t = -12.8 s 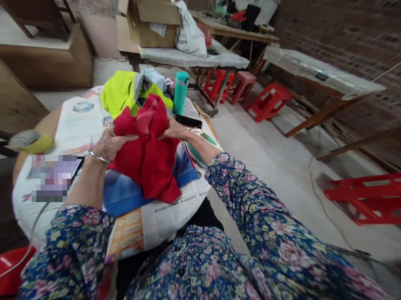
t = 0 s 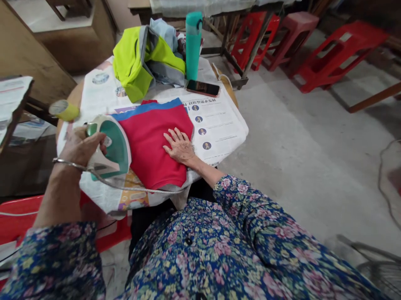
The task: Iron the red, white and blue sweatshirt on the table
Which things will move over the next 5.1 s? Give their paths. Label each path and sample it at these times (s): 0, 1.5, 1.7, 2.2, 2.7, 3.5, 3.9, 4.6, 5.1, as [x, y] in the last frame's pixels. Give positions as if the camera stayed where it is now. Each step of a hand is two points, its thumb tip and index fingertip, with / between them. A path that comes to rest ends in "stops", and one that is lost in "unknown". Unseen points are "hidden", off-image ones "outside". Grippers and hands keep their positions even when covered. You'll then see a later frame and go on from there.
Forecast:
green and white steam iron: [110, 148] hidden [132, 150] [127, 143] [121, 130] [115, 129] [124, 118] [125, 127] [126, 173]
right hand: [163, 146]/[161, 134] [178, 125]/[167, 122] [178, 126]/[167, 122] [179, 125]/[168, 122] [179, 125]/[168, 121] [179, 126]/[168, 122] [177, 125]/[169, 122] [180, 125]/[177, 125] [181, 125]/[178, 124]

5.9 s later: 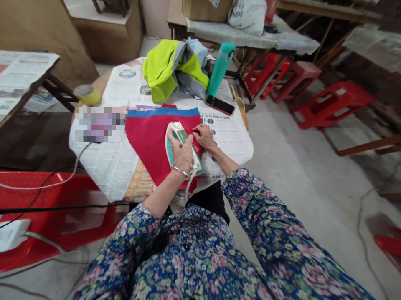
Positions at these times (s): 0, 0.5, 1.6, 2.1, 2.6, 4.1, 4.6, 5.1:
green and white steam iron: [182, 150] [182, 149] [180, 130] [227, 150] [246, 151] [215, 103] [200, 138] [211, 134]
red, white and blue sweatshirt: [157, 140] [157, 140] [158, 148] [167, 154] [169, 157] [171, 154] [169, 159] [167, 159]
left hand: [193, 131]/[176, 124] [170, 191]/[168, 174] [161, 189]/[170, 182] [173, 187]/[189, 185] [183, 85]/[172, 87] [224, 152]/[227, 151] [172, 167]/[179, 165] [122, 147]/[123, 147]
right hand: [193, 131]/[190, 132] [170, 141]/[177, 132] [173, 121]/[173, 115] [221, 143]/[222, 136] [245, 145]/[245, 131] [216, 106]/[204, 86] [198, 134]/[192, 126] [207, 131]/[202, 121]

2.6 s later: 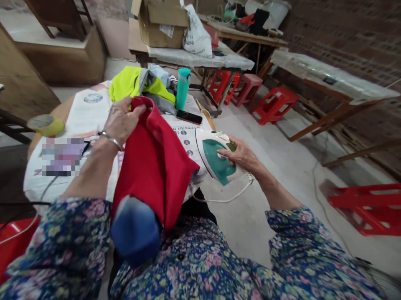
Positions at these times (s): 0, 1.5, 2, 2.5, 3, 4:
green and white steam iron: [217, 156] [183, 121] [178, 151] [187, 146] [172, 157] [173, 152]
red, white and blue sweatshirt: [150, 175] [153, 171] [152, 177] [150, 177] [149, 172] [147, 159]
left hand: [151, 110]/[141, 112] [202, 160]/[205, 158] [156, 184]/[163, 180] [97, 176]/[99, 175] unknown
right hand: [215, 151]/[213, 139] [184, 123]/[171, 108] [174, 148]/[169, 142] [182, 144]/[176, 135] [170, 157]/[160, 149] [170, 151]/[164, 143]

